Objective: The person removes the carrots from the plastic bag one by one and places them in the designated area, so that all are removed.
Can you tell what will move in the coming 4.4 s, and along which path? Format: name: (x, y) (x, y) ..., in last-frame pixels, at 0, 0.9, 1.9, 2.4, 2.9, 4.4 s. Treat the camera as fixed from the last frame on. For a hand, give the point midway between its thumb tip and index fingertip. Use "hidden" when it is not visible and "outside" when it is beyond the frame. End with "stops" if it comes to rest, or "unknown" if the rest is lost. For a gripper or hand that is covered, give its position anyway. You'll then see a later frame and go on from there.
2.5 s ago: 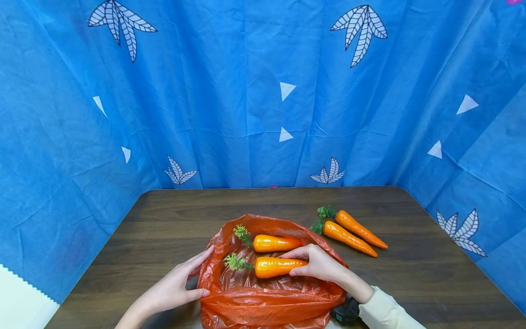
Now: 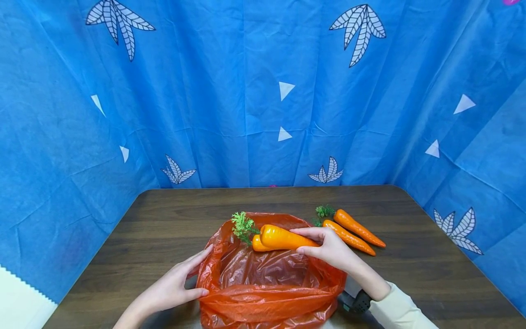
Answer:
orange carrot with green top: (284, 239) (295, 232) (316, 224) (335, 219) (352, 214) (362, 213)
right hand: (295, 242) (305, 236) (326, 229) (345, 224) (363, 220) (372, 217)

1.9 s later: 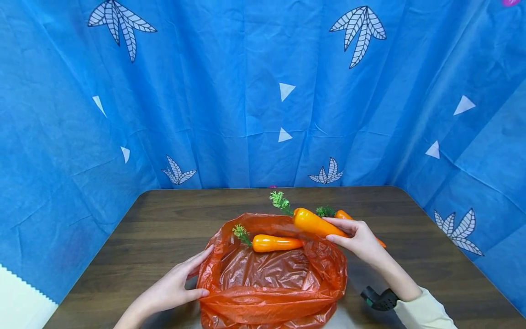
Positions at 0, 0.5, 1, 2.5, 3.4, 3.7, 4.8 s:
orange carrot with green top: (316, 225) (335, 220) (352, 214) (362, 213) stops
right hand: (326, 230) (346, 224) (364, 221) (372, 218) (370, 220) stops

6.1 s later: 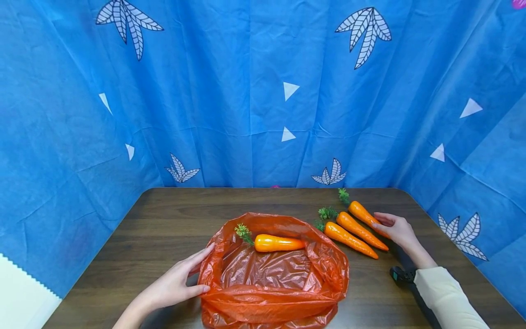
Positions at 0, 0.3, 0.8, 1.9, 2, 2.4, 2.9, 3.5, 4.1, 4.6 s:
right hand: (376, 221) (376, 220) (376, 217) (339, 211) (333, 214) (305, 230) (291, 238) (290, 241) (288, 248) (287, 250)

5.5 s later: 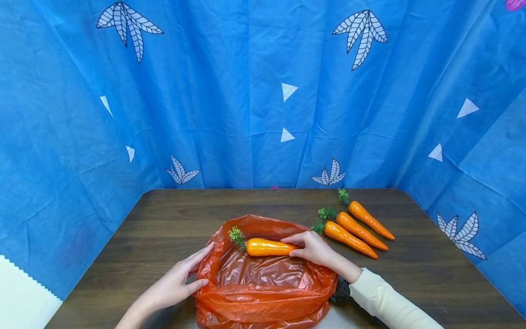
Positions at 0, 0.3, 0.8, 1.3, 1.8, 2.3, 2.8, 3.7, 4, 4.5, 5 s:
orange carrot with green top: (270, 248) (269, 247) (269, 248) (270, 247) (271, 249) (273, 246) (278, 242) (306, 225) (319, 220) (345, 208) (363, 206)
right hand: (285, 250) (285, 249) (287, 246) (288, 245) (289, 244) (294, 242) (300, 239) (329, 225) (342, 222) (370, 215) (387, 215)

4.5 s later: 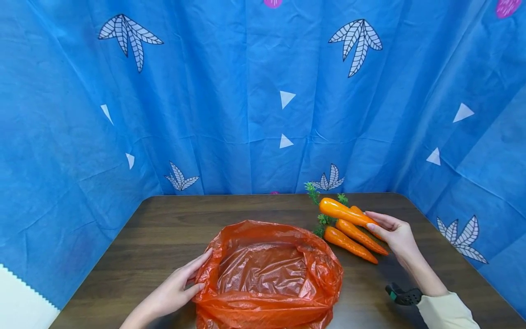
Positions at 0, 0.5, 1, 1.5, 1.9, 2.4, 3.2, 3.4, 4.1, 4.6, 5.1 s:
orange carrot with green top: (344, 213) (362, 210) (370, 209) (375, 212) (376, 211) (377, 211) (374, 215) stops
right hand: (369, 219) (387, 219) (393, 218) (399, 222) (399, 220) (398, 220) (394, 225) (394, 225) (394, 225) (396, 224) (404, 222)

